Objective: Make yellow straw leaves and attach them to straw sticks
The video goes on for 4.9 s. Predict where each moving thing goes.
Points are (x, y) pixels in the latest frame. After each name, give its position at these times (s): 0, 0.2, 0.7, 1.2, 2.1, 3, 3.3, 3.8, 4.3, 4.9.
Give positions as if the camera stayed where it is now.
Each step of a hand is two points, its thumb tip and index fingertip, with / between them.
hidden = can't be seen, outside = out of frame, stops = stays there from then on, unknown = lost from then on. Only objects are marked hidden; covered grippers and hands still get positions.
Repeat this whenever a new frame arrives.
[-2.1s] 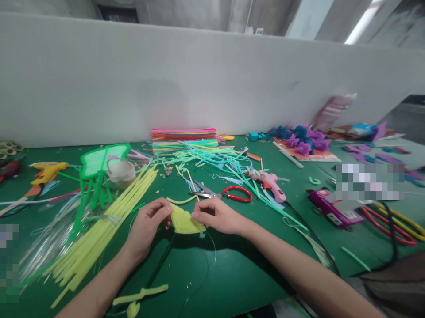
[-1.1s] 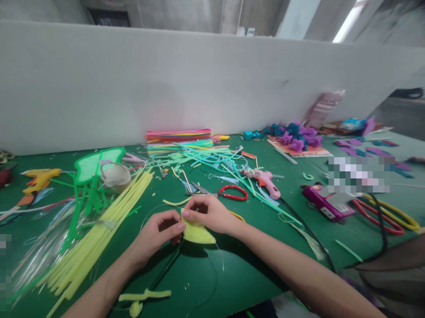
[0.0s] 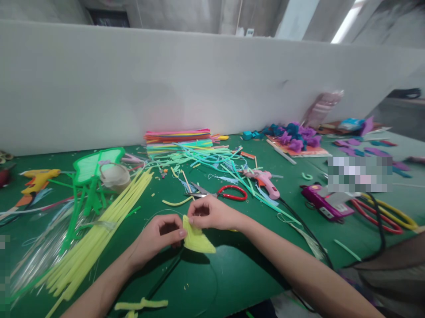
green stick with yellow pipe-cleaner leaf: (193, 239) (193, 240) (193, 239) (193, 230) (181, 188) (176, 188) (176, 188) (183, 203) (180, 210) (180, 210)
left hand: (188, 233)/(182, 238) (189, 233)/(182, 238) (188, 234)/(182, 238) (185, 220)/(182, 233) (173, 207)/(175, 220) (173, 209)/(175, 208) (157, 193)/(153, 181) (170, 204)/(168, 201) (176, 210)/(177, 199) (178, 217)/(178, 202)
right hand: (189, 225)/(190, 223) (191, 227)/(191, 225) (183, 225)/(190, 222) (183, 217)/(190, 219) (205, 182)/(196, 181) (202, 186)/(182, 195) (203, 186)/(184, 194) (194, 199)/(191, 192) (186, 210)/(182, 200) (188, 217)/(184, 202)

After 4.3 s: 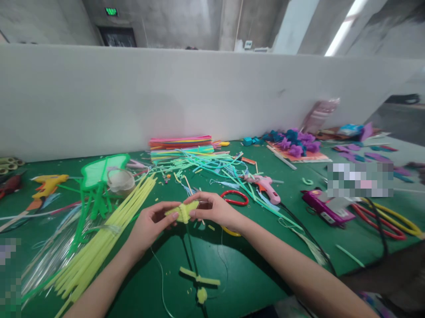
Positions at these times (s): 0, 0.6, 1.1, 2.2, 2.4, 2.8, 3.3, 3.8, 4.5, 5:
green stick with yellow pipe-cleaner leaf: (184, 214) (184, 214) (185, 214) (191, 207) (198, 198) (195, 201) (193, 205) (186, 212) (186, 213) (181, 196)
short yellow pipe cleaner: (179, 207) (179, 207) (179, 207) (179, 207) (179, 207) (179, 210) (141, 170) (200, 210) (203, 191) (228, 174)
left hand: (180, 214)/(181, 204) (182, 221)/(181, 206) (182, 218)/(180, 208) (157, 206)/(158, 200) (168, 211)/(171, 205) (170, 211)/(172, 204) (132, 194)/(131, 191) (176, 218)/(182, 217) (197, 231)/(183, 242) (185, 213)/(177, 228)
right hand: (189, 214)/(185, 204) (192, 220)/(187, 206) (192, 223)/(187, 209) (202, 193)/(202, 191) (210, 185)/(209, 181) (206, 188)/(205, 185) (204, 190)/(202, 189) (197, 213)/(190, 200) (207, 187)/(205, 189) (231, 170)/(224, 171)

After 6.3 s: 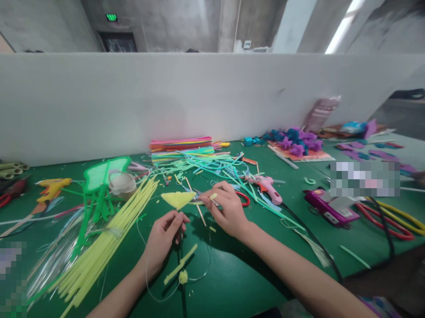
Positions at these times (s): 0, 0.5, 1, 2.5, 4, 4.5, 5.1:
green stick with yellow pipe-cleaner leaf: (178, 201) (182, 203) (183, 205) (187, 216) hidden (184, 209) (185, 206)
short yellow pipe cleaner: (202, 202) (193, 209) (220, 205) (218, 217) (219, 225) (213, 215) (213, 212)
right hand: (205, 199)/(201, 202) (198, 206)/(194, 210) (222, 180)/(219, 198) (192, 208)/(200, 211) (195, 208)/(180, 215) (192, 206)/(188, 209) (192, 200)/(185, 199)

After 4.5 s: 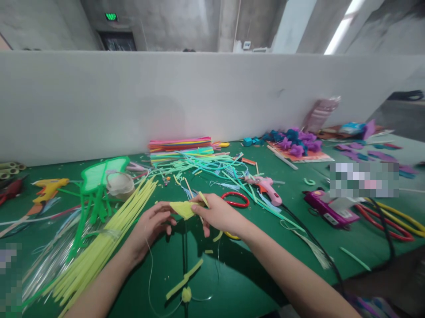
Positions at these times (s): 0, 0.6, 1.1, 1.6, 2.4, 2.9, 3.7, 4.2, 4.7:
short yellow pipe cleaner: (212, 216) (212, 214) (197, 206) (207, 216) (192, 217) (192, 217) (191, 218) (190, 218) (186, 220)
left hand: (171, 209)/(175, 209) (168, 206)/(172, 206) (170, 210)/(171, 204) (174, 223)/(176, 221) (173, 218)/(173, 223) (171, 222)/(170, 221) (170, 222)/(167, 224) (173, 221)/(174, 219) (168, 212)/(167, 215)
right hand: (191, 207)/(187, 210) (191, 202)/(184, 200) (205, 182)/(195, 196) (200, 187)/(211, 210) (192, 202)/(196, 213) (197, 201)/(200, 210) (195, 204)/(200, 210) (198, 208)/(202, 209) (192, 214)/(193, 213)

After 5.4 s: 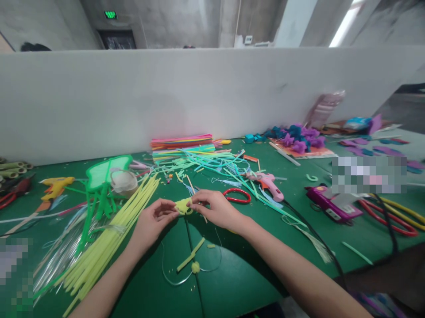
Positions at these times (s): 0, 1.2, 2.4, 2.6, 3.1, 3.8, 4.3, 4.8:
left hand: (179, 212)/(175, 208) (174, 211)/(176, 209) (179, 212)/(183, 210) (179, 211)/(182, 212) (181, 213)/(184, 213) (182, 213)/(183, 204) (179, 214)/(181, 213) (173, 216)/(173, 219)
right hand: (192, 207)/(189, 209) (193, 207)/(188, 207) (189, 208)/(187, 207) (189, 209)/(187, 209) (189, 210)/(185, 210) (184, 210)/(188, 218) (187, 205)/(188, 211) (201, 201)/(203, 204)

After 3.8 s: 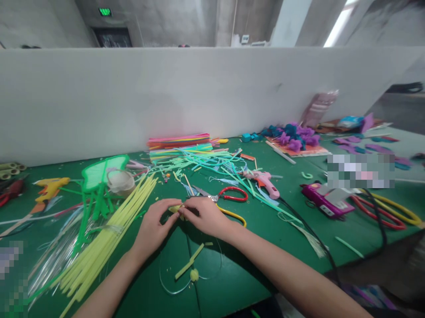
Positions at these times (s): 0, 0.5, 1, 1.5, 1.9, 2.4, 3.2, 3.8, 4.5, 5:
green stick with yellow pipe-cleaner leaf: (177, 208) (181, 208) (188, 202) (187, 199) (186, 204) (186, 203) (183, 204) stops
left hand: (179, 212)/(180, 203) (176, 213)/(178, 212) (171, 215)/(171, 218) (171, 217)/(172, 221) (182, 215)/(181, 210) (185, 215)/(184, 214) (172, 215)/(172, 216) (178, 213)/(180, 210) (182, 213)/(184, 214) (182, 213)/(182, 218)
right hand: (181, 209)/(185, 217) (185, 204)/(185, 210) (198, 200)/(200, 202) (202, 196)/(204, 197) (199, 208)/(196, 203) (188, 213)/(189, 213) (196, 210)/(198, 204) (189, 214)/(188, 210) (188, 213)/(189, 210) (186, 210)/(181, 209)

